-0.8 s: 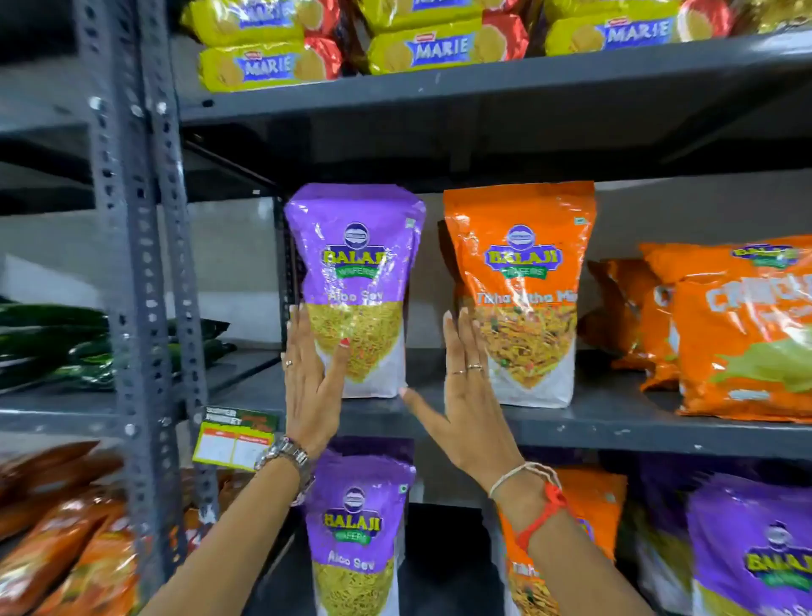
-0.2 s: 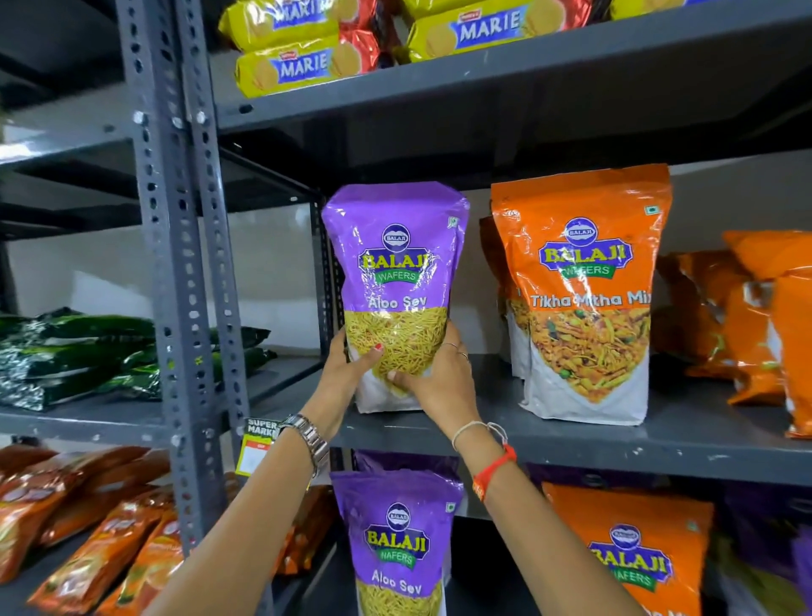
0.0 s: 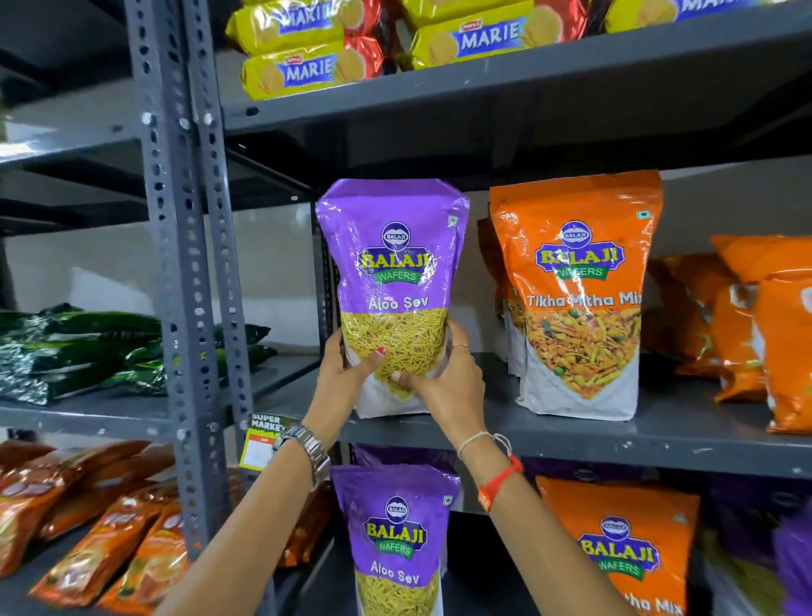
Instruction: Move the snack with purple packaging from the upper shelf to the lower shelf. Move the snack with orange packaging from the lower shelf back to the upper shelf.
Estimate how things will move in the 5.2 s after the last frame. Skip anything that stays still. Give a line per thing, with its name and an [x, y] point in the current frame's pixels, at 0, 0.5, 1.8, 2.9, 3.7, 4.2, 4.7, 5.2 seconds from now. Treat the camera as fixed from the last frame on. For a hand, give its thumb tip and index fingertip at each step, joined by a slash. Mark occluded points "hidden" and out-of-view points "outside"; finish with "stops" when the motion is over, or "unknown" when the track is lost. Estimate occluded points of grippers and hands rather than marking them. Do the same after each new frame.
purple Balaji Aloo Sev bag: [395, 298] [369, 383] [487, 556] [489, 582] stops
orange Balaji Tikha Mitha Mix bag: [618, 568] [618, 568] [618, 568] [616, 598] [471, 393] [399, 279] [385, 293] [380, 364]
left hand: [379, 357]/[359, 331] [380, 492]/[357, 451] outside outside [450, 494]/[449, 465] [376, 320]/[374, 322] [368, 332]/[361, 331] [362, 428]/[358, 425]
right hand: [389, 380]/[435, 323] [396, 515]/[462, 400] outside/[522, 590] outside [512, 554]/[546, 499] [412, 346]/[442, 344] [401, 355]/[428, 358] [498, 480]/[506, 464]

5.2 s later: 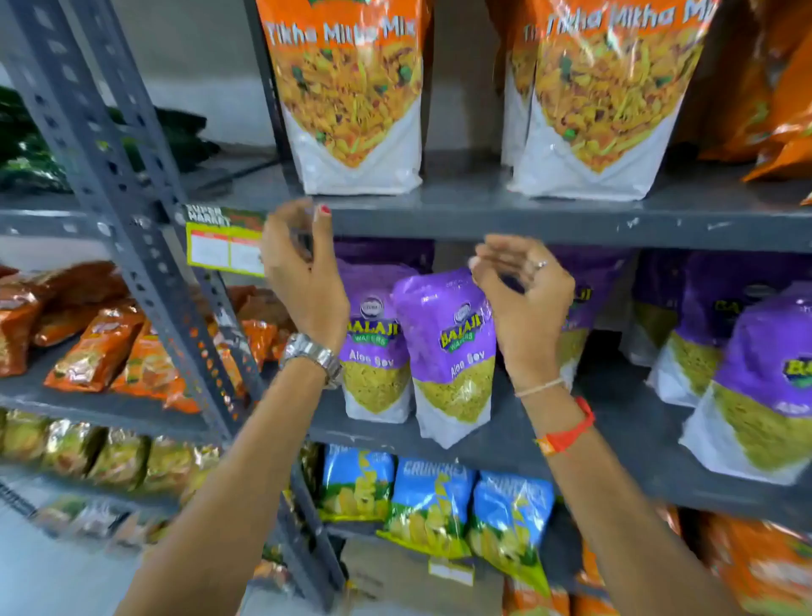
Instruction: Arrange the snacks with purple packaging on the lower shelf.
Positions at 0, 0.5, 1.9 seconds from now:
purple Balaji Aloo Sev bag: [450, 356] [452, 346] [576, 349]
left hand: [314, 207]/[311, 206] [436, 399]/[417, 380] [539, 380]/[531, 367]
right hand: [475, 264]/[487, 245] [469, 366]/[482, 358] [580, 389]/[592, 389]

